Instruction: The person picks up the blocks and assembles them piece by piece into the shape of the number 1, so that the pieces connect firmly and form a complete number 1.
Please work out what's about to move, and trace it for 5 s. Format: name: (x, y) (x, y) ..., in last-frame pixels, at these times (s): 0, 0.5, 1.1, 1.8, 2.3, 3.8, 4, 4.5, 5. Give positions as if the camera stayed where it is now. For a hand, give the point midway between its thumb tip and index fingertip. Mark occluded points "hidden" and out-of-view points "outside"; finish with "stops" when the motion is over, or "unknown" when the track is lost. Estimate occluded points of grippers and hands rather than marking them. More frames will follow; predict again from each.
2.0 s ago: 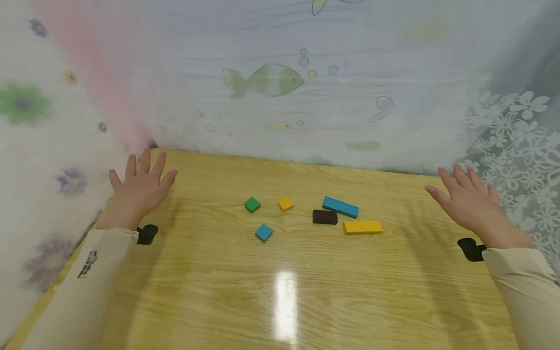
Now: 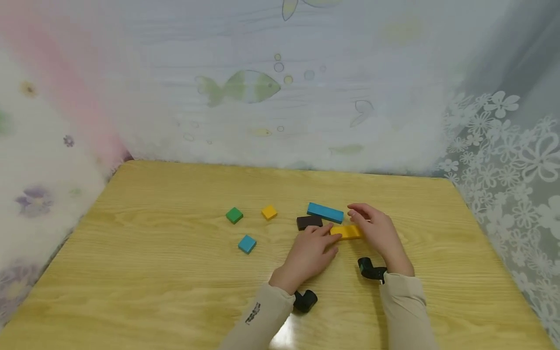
long yellow block: (347, 232) (333, 240) (311, 250) (307, 253) (302, 259) (290, 283) (290, 286) (290, 291) (289, 292)
dark brown block: (310, 223) (310, 223) (310, 223) (305, 226) (305, 231) (291, 258) (291, 261) (290, 267) (289, 267)
left hand: (336, 241) (323, 250) (298, 257) (289, 254) (288, 260) (273, 284) (272, 288) (274, 294) (272, 295)
right hand: (346, 208) (329, 212) (314, 219) (306, 224) (302, 228) (287, 249) (286, 252) (286, 258) (295, 248)

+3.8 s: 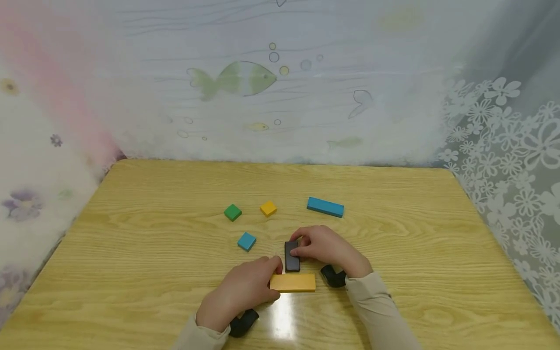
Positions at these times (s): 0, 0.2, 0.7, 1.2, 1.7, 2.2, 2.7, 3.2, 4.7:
left hand: (276, 285) (274, 289) (277, 294) (275, 296) stops
right hand: (288, 248) (288, 251) (288, 257) (297, 247) (301, 240) (317, 216) (330, 203) (326, 202) (319, 209)

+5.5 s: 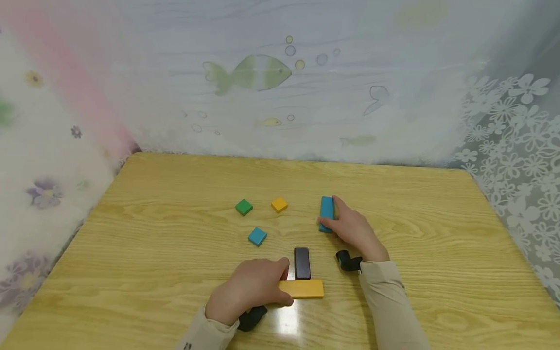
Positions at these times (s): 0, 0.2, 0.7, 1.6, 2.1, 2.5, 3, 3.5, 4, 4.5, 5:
long blue block: (326, 214) (324, 214) (320, 215) (304, 220) (302, 225) stops
right hand: (324, 207) (321, 207) (317, 211) (301, 216) (299, 217) stops

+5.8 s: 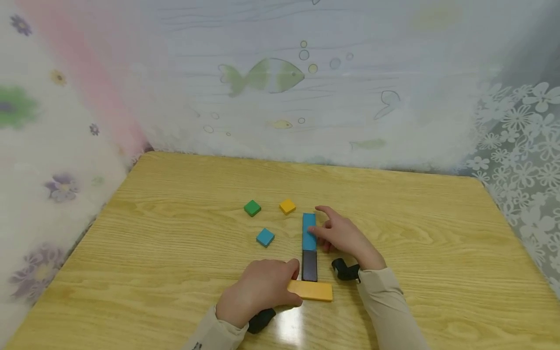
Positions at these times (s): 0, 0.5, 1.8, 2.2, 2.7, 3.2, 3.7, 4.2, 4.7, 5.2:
small yellow square block: (288, 206) (288, 206) (288, 206) (288, 206) (287, 209) (286, 209) (288, 210) (292, 205) (308, 199) (316, 202)
right hand: (308, 218) (309, 212) (292, 196) (287, 200) (284, 208) (281, 211) (283, 212) (287, 204) (303, 199) (310, 202)

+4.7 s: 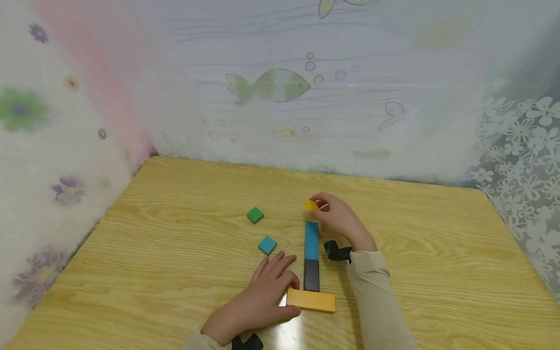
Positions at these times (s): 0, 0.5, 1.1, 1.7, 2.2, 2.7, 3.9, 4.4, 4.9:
right hand: (306, 206) (313, 210) (315, 208) (313, 209) (312, 211) stops

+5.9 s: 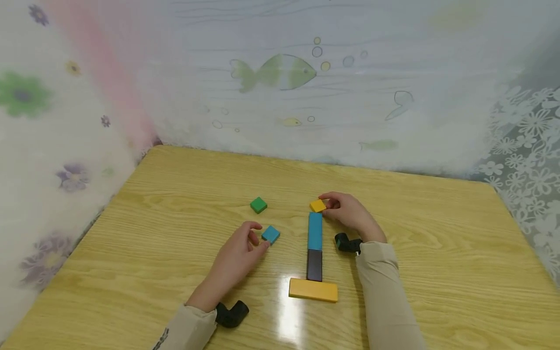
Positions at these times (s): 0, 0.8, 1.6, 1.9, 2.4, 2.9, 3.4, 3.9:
small blue square block: (270, 234) (277, 230) (290, 212) (294, 207) (297, 205) (300, 205) (304, 205) (306, 206)
left hand: (263, 235) (275, 231) (288, 211) (290, 207) (293, 205) (297, 204) (300, 205) (302, 206)

